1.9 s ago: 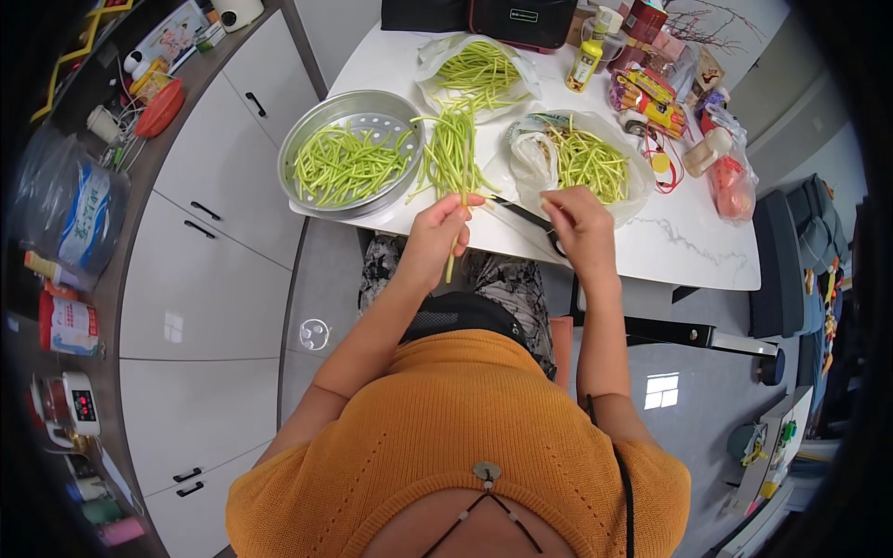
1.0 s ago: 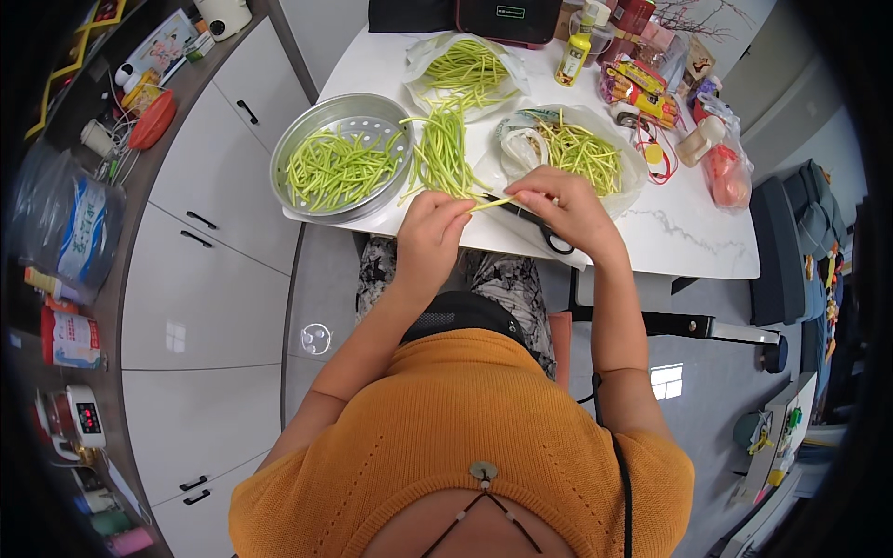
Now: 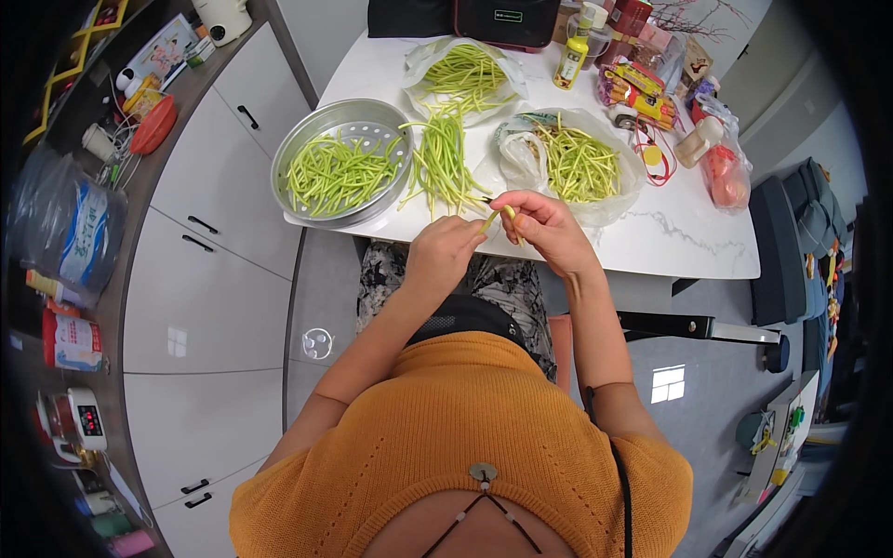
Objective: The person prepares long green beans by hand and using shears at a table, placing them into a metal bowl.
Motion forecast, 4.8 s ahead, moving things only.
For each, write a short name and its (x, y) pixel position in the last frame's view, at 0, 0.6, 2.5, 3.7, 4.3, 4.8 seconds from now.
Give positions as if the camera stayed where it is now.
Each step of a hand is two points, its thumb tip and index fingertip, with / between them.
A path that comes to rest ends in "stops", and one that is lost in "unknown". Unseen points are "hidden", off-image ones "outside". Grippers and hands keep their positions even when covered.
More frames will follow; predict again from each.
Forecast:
long green bean: (486, 225) (488, 217) (496, 218) (349, 146) hidden hidden
left hand: (480, 238)/(481, 223) (476, 234)/(483, 221) (487, 233)/(493, 227) (348, 155)/(343, 141) (425, 199)/(427, 187) (428, 203)/(429, 187)
right hand: (512, 220)/(492, 204) (529, 208)/(514, 193) (516, 214)/(513, 206) (587, 161)/(588, 152) (469, 189)/(471, 182) (476, 184)/(480, 180)

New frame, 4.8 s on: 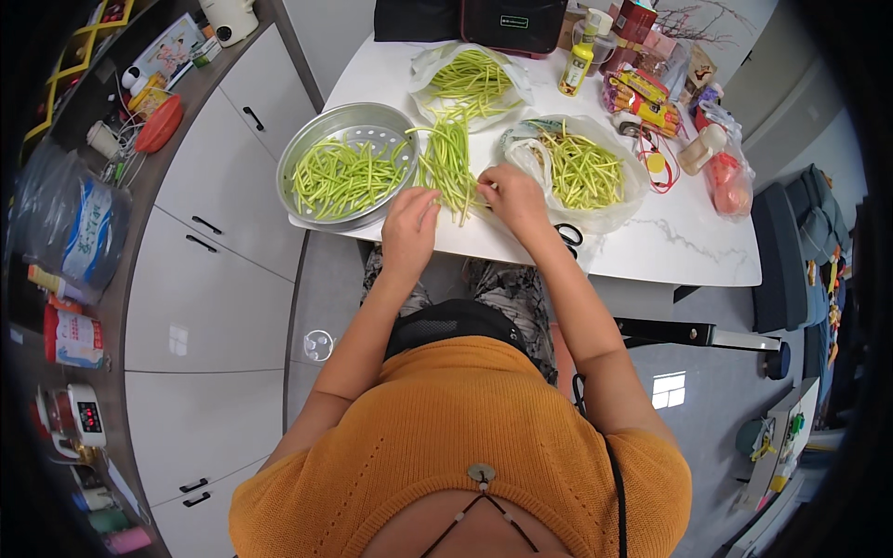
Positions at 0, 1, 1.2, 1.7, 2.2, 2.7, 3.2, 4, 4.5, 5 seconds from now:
long green bean: (469, 179) (496, 201) (497, 201) (499, 205) (494, 206) (502, 220) (510, 219) (420, 175) (351, 161) hidden
green bean end piece: hidden hidden hidden hidden hidden hidden (519, 233) (495, 225) (586, 161) hidden
left hand: (434, 208)/(435, 192) (460, 213)/(466, 208) (461, 215)/(468, 209) (464, 214)/(470, 209) (477, 221)/(484, 217) (487, 231)/(495, 228) (497, 236)/(507, 235) (423, 188)/(432, 186) (363, 161)/(358, 150) (426, 201)/(428, 192)
right hand: (482, 189)/(485, 185) (512, 209)/(498, 202) (520, 200)/(494, 198) (529, 209)/(494, 195) (521, 213)/(499, 196) (518, 202)/(513, 206) (526, 193)/(521, 193) (499, 228)/(498, 220) (584, 171)/(589, 156) (512, 182)/(511, 175)

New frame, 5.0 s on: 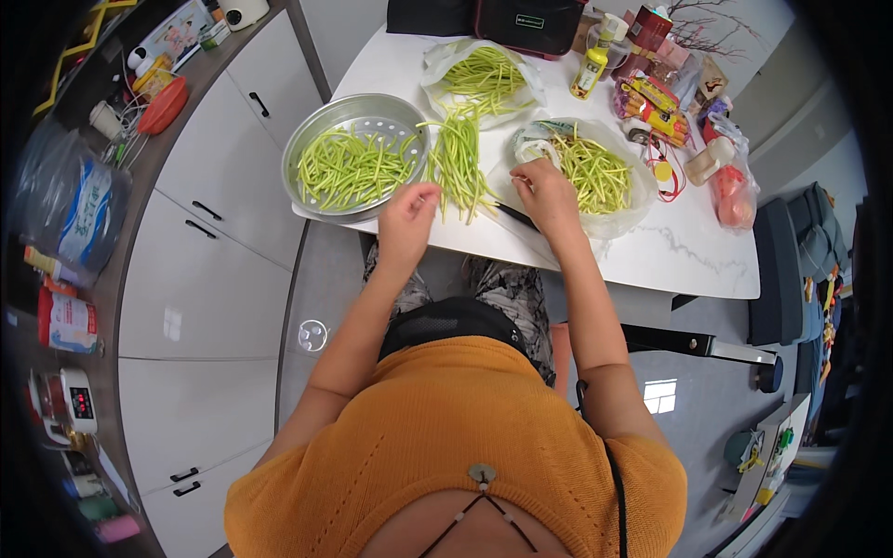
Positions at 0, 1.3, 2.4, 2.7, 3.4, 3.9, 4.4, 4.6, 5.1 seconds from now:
left hand: (433, 197)/(435, 188) (453, 214)/(457, 206) (456, 219)/(460, 211) (458, 219)/(462, 213) (456, 220)/(460, 213) (460, 223)/(464, 216) (466, 225)/(470, 220) (465, 224)/(469, 219) (459, 224)/(464, 217)
right hand: (520, 182)/(519, 175) (633, 150)/(614, 137) (609, 195)/(608, 175) (608, 185)/(606, 164) (611, 156)/(596, 144) (591, 187)/(575, 172) (580, 216)/(582, 182) (592, 219)/(593, 185) (512, 194)/(510, 185)

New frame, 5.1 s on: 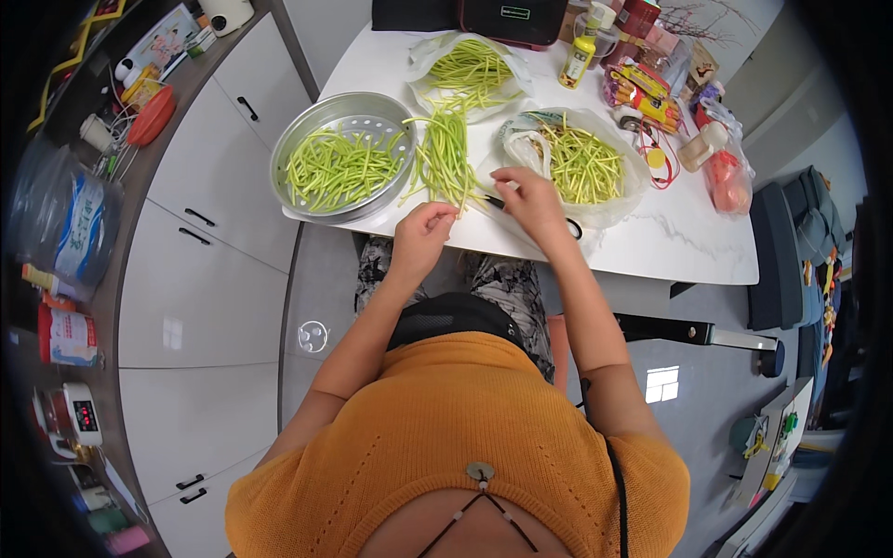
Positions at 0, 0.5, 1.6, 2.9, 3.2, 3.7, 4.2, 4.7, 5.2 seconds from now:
long green bean: hidden (463, 158) (485, 189) (487, 210) (486, 212) (487, 223) (482, 222) (419, 189) (416, 185)
green bean end piece: hidden hidden hidden hidden hidden hidden (519, 227) (545, 232) (579, 167)
left hand: (450, 219)/(455, 212) (443, 215)/(446, 208) (460, 215)/(461, 202) (465, 224)/(472, 214) (466, 225)/(472, 214) (474, 231)/(481, 222) (478, 231)/(485, 226) (423, 190)/(429, 181) (422, 190)/(427, 183)
right hand: (502, 187)/(500, 177) (474, 167)/(483, 172) (540, 212)/(516, 170) (549, 196)/(517, 191) (534, 215)/(509, 199) (524, 211)/(511, 199) (523, 200)/(523, 193) (542, 211)/(543, 205) (578, 172)/(581, 162)

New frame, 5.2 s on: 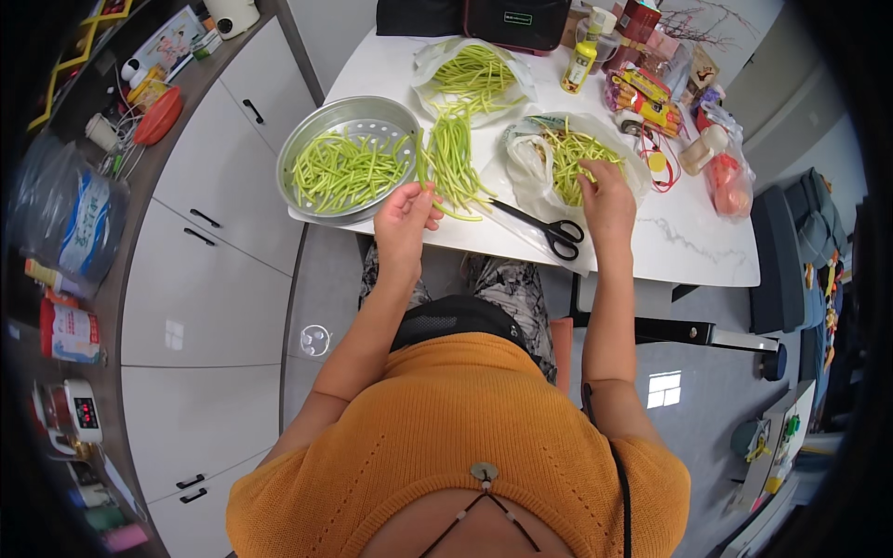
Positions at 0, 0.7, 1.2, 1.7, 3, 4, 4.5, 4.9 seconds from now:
long green bean: (421, 187) (332, 150) hidden hidden hidden hidden hidden hidden
long green bean: hidden hidden (467, 180) (499, 214) (503, 223) (488, 222) (479, 218) (488, 220)
left hand: (427, 192)/(433, 186) (344, 156)/(333, 143) (431, 204)/(433, 195) (483, 224)/(489, 221) (503, 256)/(506, 261) (482, 223)/(489, 226) (473, 235)/(469, 234) (477, 232)/(474, 228)
right hand: (581, 176)/(583, 165) (504, 204)/(503, 197) (483, 201)/(484, 197) (523, 220)/(526, 218) (519, 183)/(522, 182) (505, 227)/(512, 229) (521, 221)/(516, 209) (518, 222)/(515, 213)

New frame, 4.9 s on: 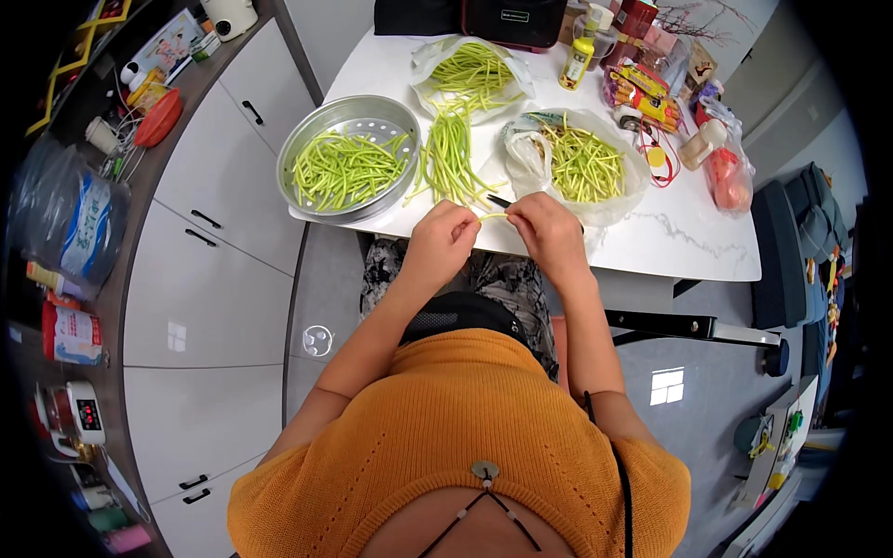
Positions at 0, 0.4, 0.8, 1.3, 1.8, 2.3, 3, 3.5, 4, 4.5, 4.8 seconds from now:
long green bean: (487, 216) (509, 233) (486, 226) (492, 233) (492, 235) (470, 215) (469, 212) (410, 156) (319, 160) hidden hidden
left hand: (476, 228)/(473, 225) (496, 248)/(497, 242) (485, 224)/(491, 226) (491, 232)/(494, 233) (491, 239)/(494, 241) (467, 210)/(472, 214) (460, 202)/(465, 201) (415, 173)/(417, 174) (337, 164)/(329, 161) (407, 194)/(406, 182) (432, 213)/(432, 201)
right hand: (517, 218)/(514, 210) (528, 195)/(522, 195) (536, 191)/(530, 190) (510, 204)/(507, 201) (511, 206)/(517, 203) (497, 231)/(501, 233) (490, 233)/(494, 238) (545, 190)/(548, 191) (595, 178)/(600, 179) (584, 180)/(584, 170) (508, 187)/(509, 180)

